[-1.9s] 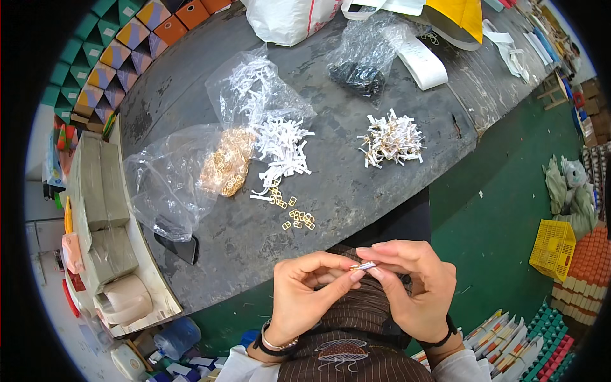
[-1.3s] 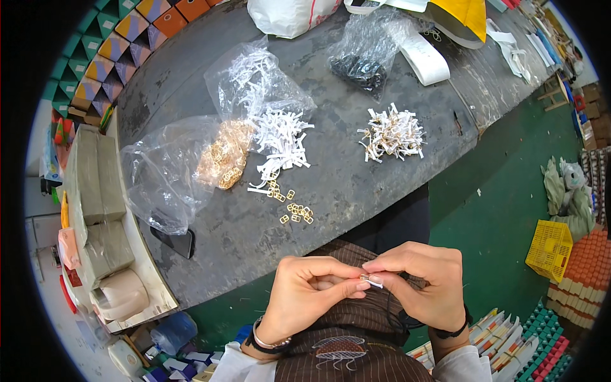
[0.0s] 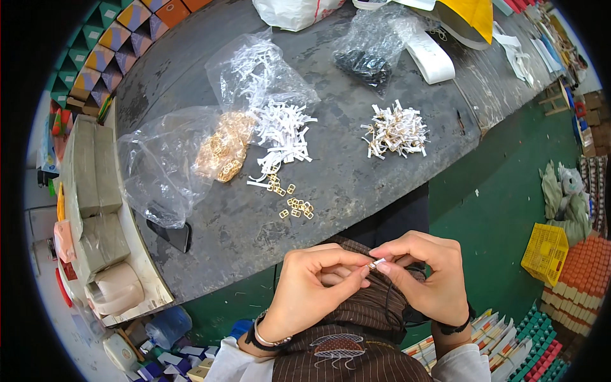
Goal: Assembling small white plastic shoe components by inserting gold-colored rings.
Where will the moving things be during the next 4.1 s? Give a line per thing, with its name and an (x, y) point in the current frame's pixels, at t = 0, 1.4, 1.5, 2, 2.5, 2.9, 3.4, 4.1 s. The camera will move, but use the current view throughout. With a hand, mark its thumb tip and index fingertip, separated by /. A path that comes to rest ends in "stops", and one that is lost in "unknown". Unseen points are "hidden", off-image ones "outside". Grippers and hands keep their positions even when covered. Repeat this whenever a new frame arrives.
short white strip: (378, 263) (365, 265) (365, 264) (360, 264) (358, 272) (358, 269) (365, 258) (372, 265)
left hand: (362, 272)/(369, 262) (356, 270)/(357, 266) (354, 268)/(354, 267) (346, 263)/(349, 263) (342, 273)/(342, 273) (345, 271)/(345, 271) (351, 269)/(357, 263) (360, 273)/(360, 264)
right hand: (384, 263)/(379, 249) (375, 262)/(379, 265) (373, 263)/(378, 265) (369, 263)/(374, 265) (370, 272)/(377, 274) (369, 267)/(377, 272) (369, 260)/(373, 264) (372, 267)/(375, 265)

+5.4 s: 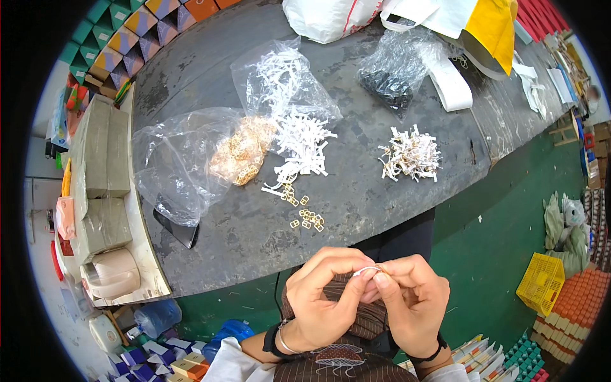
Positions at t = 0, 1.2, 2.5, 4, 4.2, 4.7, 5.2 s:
short white strip: (364, 270) (366, 263) (385, 301) (393, 281) (398, 281) (388, 281) (389, 288)
small gold buckle ring: (377, 268) (379, 269) (391, 284) (383, 285) (389, 285) (390, 275) (392, 287)
left hand: (367, 269)/(366, 262) (367, 267)/(368, 263) (369, 296)/(384, 287) (375, 290)/(380, 277) (384, 292)/(383, 281) (375, 279)/(380, 268) (379, 282)/(389, 275)
right hand: (377, 274)/(377, 269) (379, 272)/(383, 279) (394, 285)/(391, 292) (391, 285)/(398, 272) (396, 283)/(402, 269) (399, 291)/(406, 276) (398, 282)/(397, 271)

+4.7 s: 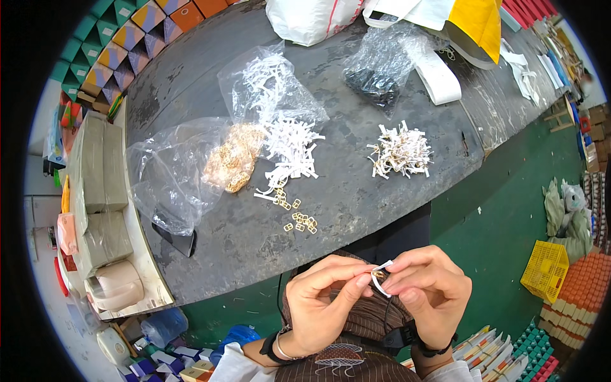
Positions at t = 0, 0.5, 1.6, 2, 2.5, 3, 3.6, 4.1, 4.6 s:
short white strip: (378, 280) (379, 287) (371, 275) (375, 275) (368, 277) (355, 277) stops
small gold buckle ring: (379, 274) (382, 286) (378, 271) (381, 270) (379, 268) (371, 268) (375, 269) (370, 273) (370, 274)
left hand: (365, 278)/(370, 267) (369, 281)/(379, 274) (374, 280)/(376, 261) (365, 279)/(368, 270) (357, 281)/(360, 278) (363, 274)/(363, 267) (364, 275)/(371, 268) (360, 275)/(362, 273) (359, 281)/(362, 277)
right hand: (390, 290)/(394, 274) (388, 281)/(386, 270) (385, 274)/(387, 265) (387, 270)/(388, 265) (385, 264)/(389, 255) (377, 265)/(381, 265) (379, 269)/(384, 267) (373, 275)/(367, 267) (374, 276)/(372, 273)

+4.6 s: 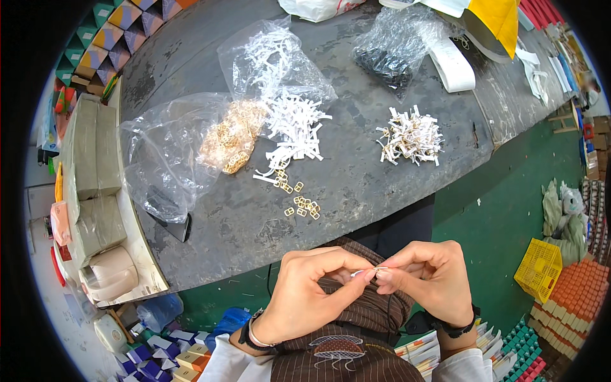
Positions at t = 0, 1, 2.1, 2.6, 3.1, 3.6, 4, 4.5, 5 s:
short white strip: (368, 271) (367, 269) (386, 269) (387, 276) (385, 277) (395, 265) (393, 260) (394, 262) (396, 266)
small gold buckle ring: (379, 268) (374, 269) (387, 267) (385, 271) (384, 269) (388, 272) (397, 265) (391, 268) (393, 278)
left hand: (367, 276)/(370, 271) (359, 268)/(355, 273) (359, 282)/(378, 266) (366, 289)/(379, 278) (371, 267)/(378, 261) (376, 274)/(378, 264) (381, 274)/(381, 264) (376, 272)/(377, 263) (381, 278)/(382, 270)
right hand: (383, 271)/(381, 267) (378, 270)/(384, 281) (386, 268)/(386, 276) (391, 273)/(387, 281) (386, 274)/(384, 273) (390, 272)/(390, 259) (405, 271)/(411, 247) (391, 270)/(403, 243) (382, 283)/(401, 242)

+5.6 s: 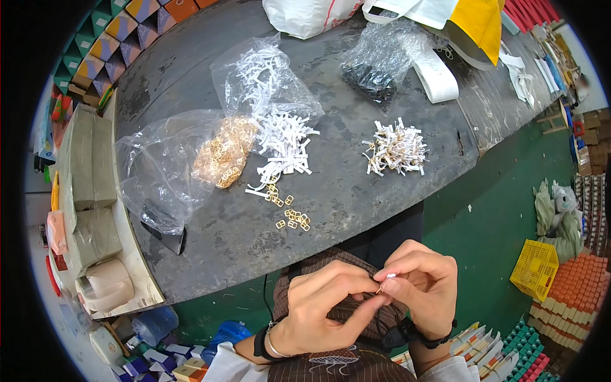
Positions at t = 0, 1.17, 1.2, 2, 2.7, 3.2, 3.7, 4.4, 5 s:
short white strip: (390, 277) (413, 131) (415, 131) hidden hidden hidden hidden hidden hidden
short white strip: hidden hidden hidden hidden (311, 174) (346, 213) (343, 234) (348, 275) (351, 285)
small gold buckle ring: hidden hidden hidden hidden hidden (285, 202) (318, 237) (344, 281) (350, 285)
left hand: (379, 292)/(377, 284) (185, 351)/(272, 367) (178, 346)/(251, 363) (165, 294)/(183, 290) (191, 252)/(194, 244) (294, 205)/(287, 197) (308, 238)/(313, 235) (339, 282)/(338, 279) (347, 285)/(347, 284)
right hand: (381, 285)/(378, 272) (416, 132)/(417, 129) (417, 129)/(418, 126) (346, 189)/(343, 184) (317, 175)/(322, 173) (350, 212)/(342, 204) (350, 233)/(344, 228) (353, 275)/(347, 268) (358, 285)/(351, 279)

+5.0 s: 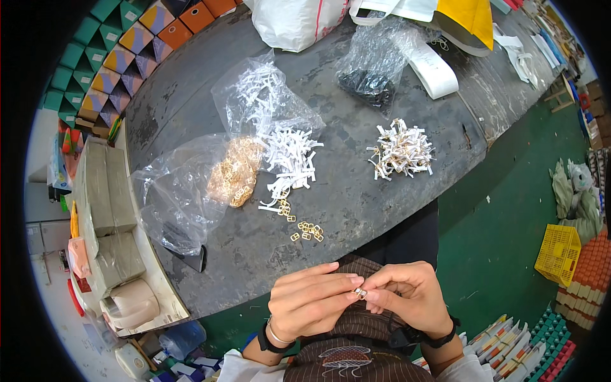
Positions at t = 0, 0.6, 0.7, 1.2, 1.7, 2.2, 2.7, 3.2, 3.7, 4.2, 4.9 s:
short white strip: (361, 292) (366, 292) (368, 292) (372, 287) (375, 281) (379, 276) (373, 292) hidden hidden hidden (374, 272)
small gold buckle ring: (360, 292) (366, 292) (368, 294) (374, 287) (380, 280) (385, 273) (378, 294) hidden hidden hidden hidden
left hand: (357, 292)/(355, 292) (365, 296)/(358, 292) (364, 293)/(359, 288) (353, 277)/(355, 271) (351, 263)/(353, 259) (368, 278)/(380, 265) (366, 293)/(378, 280) (351, 267)/(351, 260) (362, 259)/(359, 253) (351, 260)/(348, 255) (364, 278)/(363, 279)
right hand: (368, 292)/(361, 287) (370, 294)/(362, 287) (372, 290)/(364, 284) (363, 271)/(360, 267) (371, 274)/(356, 260) (388, 281)/(384, 258) (382, 294)/(378, 281) (375, 278)/(375, 273) (388, 283)/(391, 276) (375, 285)/(380, 277) (383, 285)/(388, 285)

